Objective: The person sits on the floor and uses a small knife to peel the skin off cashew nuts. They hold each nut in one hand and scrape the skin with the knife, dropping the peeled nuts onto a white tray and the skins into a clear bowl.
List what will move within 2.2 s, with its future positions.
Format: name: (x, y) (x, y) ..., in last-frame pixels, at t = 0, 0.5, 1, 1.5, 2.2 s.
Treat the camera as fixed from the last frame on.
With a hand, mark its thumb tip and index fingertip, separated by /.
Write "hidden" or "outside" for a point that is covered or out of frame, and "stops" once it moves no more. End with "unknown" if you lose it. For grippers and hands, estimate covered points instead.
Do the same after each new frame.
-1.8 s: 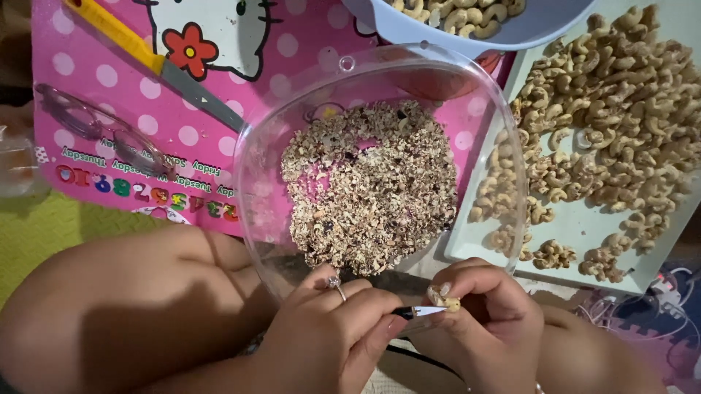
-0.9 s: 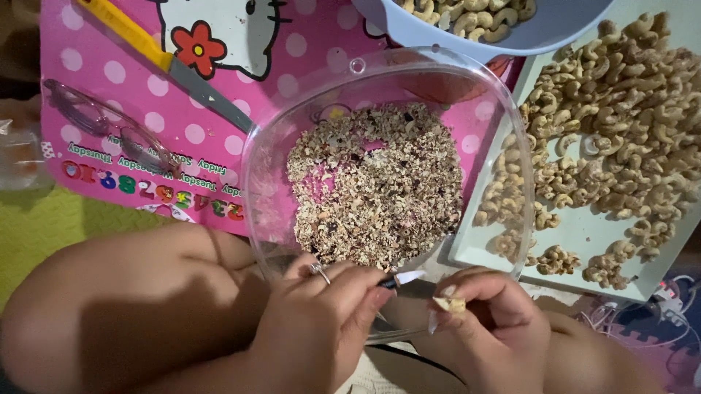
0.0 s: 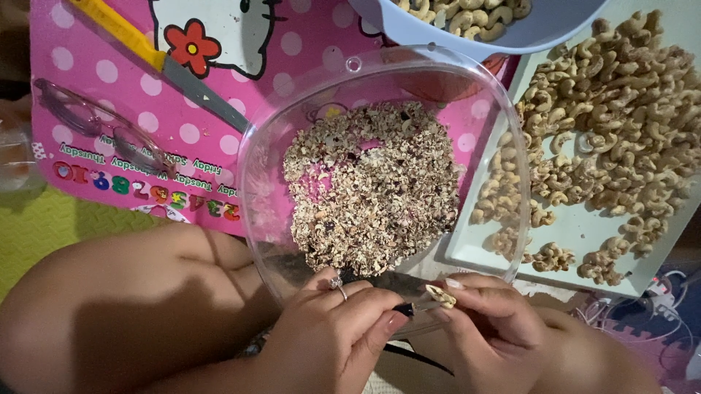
small black-handled knife: (413, 310) (415, 316) (416, 318) (420, 321) (406, 294)
cashew nut: (440, 295) (443, 303) (455, 304) (447, 312) (441, 309)
left hand: (398, 317)/(412, 298) (399, 324)/(406, 310) (402, 324)/(409, 313) (405, 329)/(409, 315) (397, 309)/(392, 290)
right hand: (439, 310)/(456, 291) (459, 318)/(468, 307) (471, 309)/(468, 302) (439, 323)/(475, 308) (434, 322)/(467, 309)

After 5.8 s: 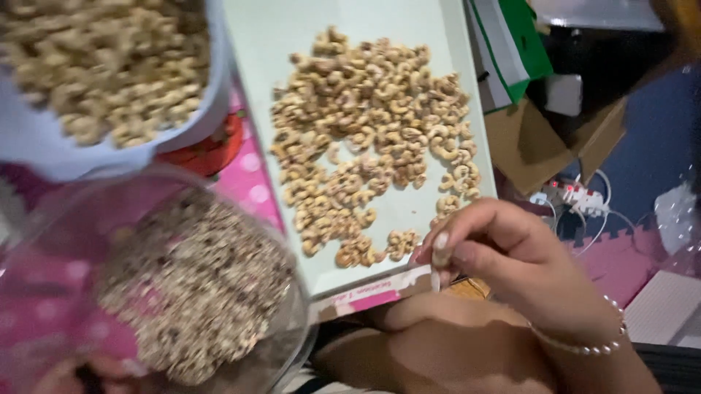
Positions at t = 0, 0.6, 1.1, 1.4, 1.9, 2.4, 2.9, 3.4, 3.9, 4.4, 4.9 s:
small black-handled knife: (115, 370) outside outside outside outside outside outside outside outside outside outside
cashew nut: (441, 255) outside outside (263, 390) (262, 379) (256, 382) outside outside outside outside outside
left hand: outside/(67, 346) outside outside outside outside outside outside outside outside outside outside
right hand: (455, 247)/(443, 247) outside outside outside/(271, 381) outside/(271, 371) outside/(263, 372) outside outside outside outside outside

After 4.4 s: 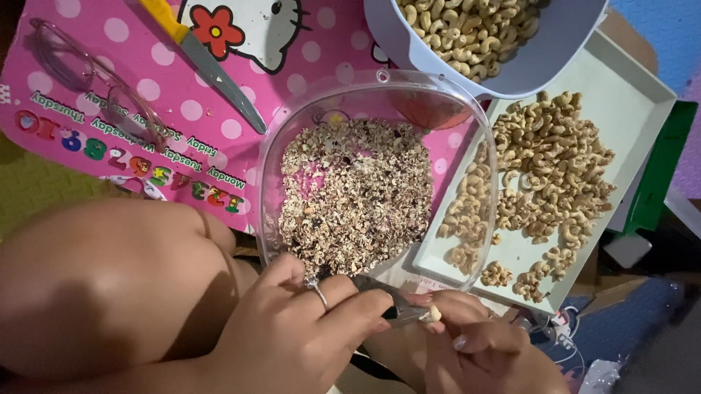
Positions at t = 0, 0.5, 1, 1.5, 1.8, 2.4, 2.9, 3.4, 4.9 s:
small black-handled knife: (398, 313) (402, 323) (399, 304) (400, 315) (399, 320) (398, 326) (405, 336) (413, 369) (409, 351)
cashew nut: (432, 314) (425, 317) (422, 322) (435, 319) (437, 319) (417, 299) (487, 317) (436, 332) (421, 322)
left hand: (386, 312)/(381, 299) (387, 325)/(385, 314) (386, 310)/(386, 290) (384, 320)/(387, 306) (384, 323)/(389, 308) (381, 324)/(392, 317) (388, 349)/(399, 316) (393, 379)/(401, 338) (398, 358)/(395, 330)
right hand: (431, 321)/(465, 338) (424, 318)/(459, 351) (430, 333)/(455, 346) (422, 322)/(440, 309) (445, 315)/(437, 303) (425, 306)/(424, 296) (490, 324)/(469, 340) (428, 333)/(414, 327) (426, 338)/(449, 340)

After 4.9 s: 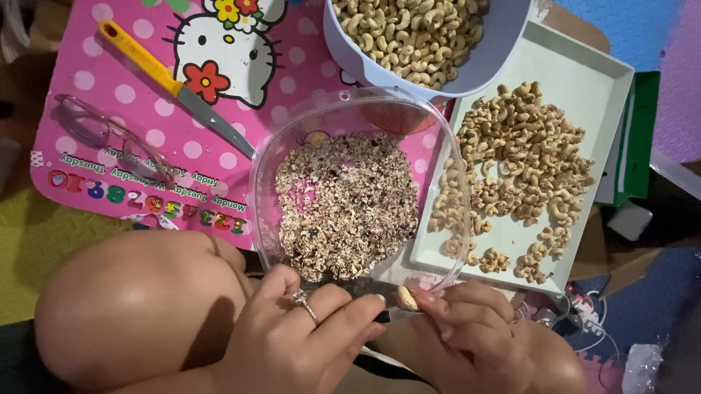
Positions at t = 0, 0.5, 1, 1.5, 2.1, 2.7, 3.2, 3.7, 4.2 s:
small black-handled knife: (389, 314) (372, 288) (369, 280) (366, 289) (253, 228) (306, 234) (395, 318) (368, 323) (377, 326)
cashew nut: hidden hidden hidden hidden hidden (624, 238) (491, 333) (404, 302) (406, 320)
left hand: (379, 320)/(376, 300) (370, 294)/(361, 270) (361, 290)/(357, 269) (362, 299)/(362, 278) (249, 232)/(260, 220) (299, 243)/(307, 228) (386, 330)/(395, 304) (353, 329)/(359, 300) (367, 328)/(365, 305)
right hand: (414, 312)/(431, 308) (407, 300)/(446, 340) (406, 295)/(453, 336) (537, 150)/(594, 126) (620, 257)/(633, 248) (606, 218)/(590, 218) (506, 313)/(497, 313) (397, 320)/(427, 289) (395, 337)/(414, 305)

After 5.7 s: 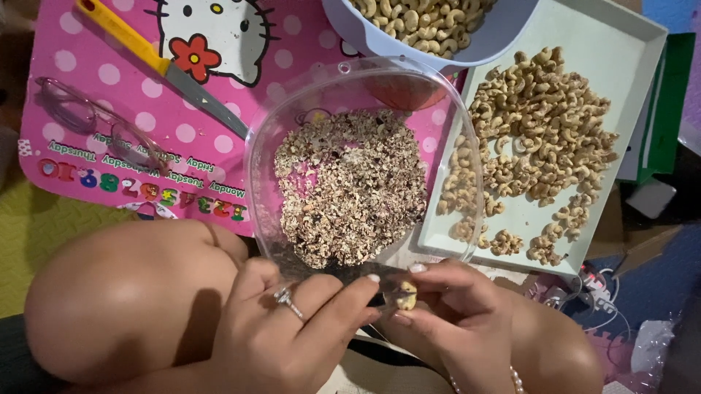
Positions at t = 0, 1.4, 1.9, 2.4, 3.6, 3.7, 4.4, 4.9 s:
small black-handled knife: (383, 298) (389, 310) (383, 288) (378, 304) (363, 307) (347, 295) (369, 250) (409, 319)
cashew nut: (406, 295) (413, 301) (410, 297) (415, 278) hidden hidden hidden hidden
left hand: (380, 305)/(371, 278) (385, 320)/(374, 291) (379, 295)/(367, 272) (368, 308)/(367, 286) (353, 316)/(361, 297) (337, 297)/(349, 285) (365, 257)/(364, 245) (402, 330)/(405, 311)
right hand: (398, 317)/(416, 277) (413, 305)/(415, 273) (406, 303)/(408, 270) (411, 291)/(419, 268) (700, 98)/outside outside (566, 219)/(572, 214) (530, 338)/(528, 313)

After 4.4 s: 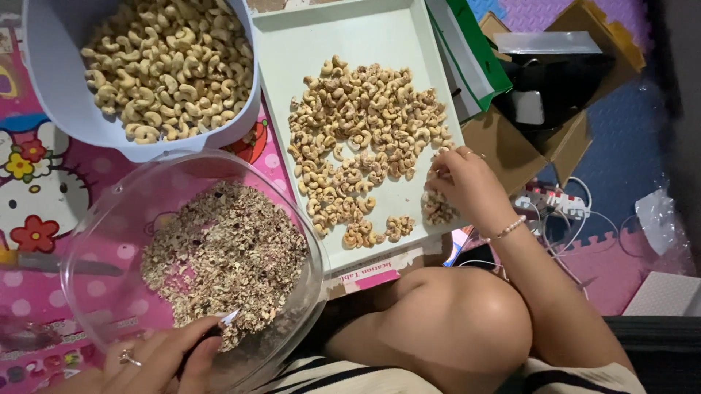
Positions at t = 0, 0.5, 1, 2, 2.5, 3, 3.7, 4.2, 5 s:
small black-handled knife: (221, 324) (209, 388) outside outside outside outside outside outside (223, 391)
cashew nut: hidden (347, 329) outside (276, 370) (265, 381) (272, 368) (280, 362) (273, 366) (289, 363)
left hand: (216, 334)/(218, 321) outside/(205, 382) outside outside/(188, 389) outside outside/(183, 386) outside outside outside/(209, 386)
right hand: (432, 183)/(435, 176) (349, 337)/(337, 315) outside/(249, 379) (276, 387)/(272, 349) outside/(263, 366) (265, 386)/(266, 350) (278, 386)/(284, 353) (274, 379)/(272, 351) (286, 385)/(287, 350)

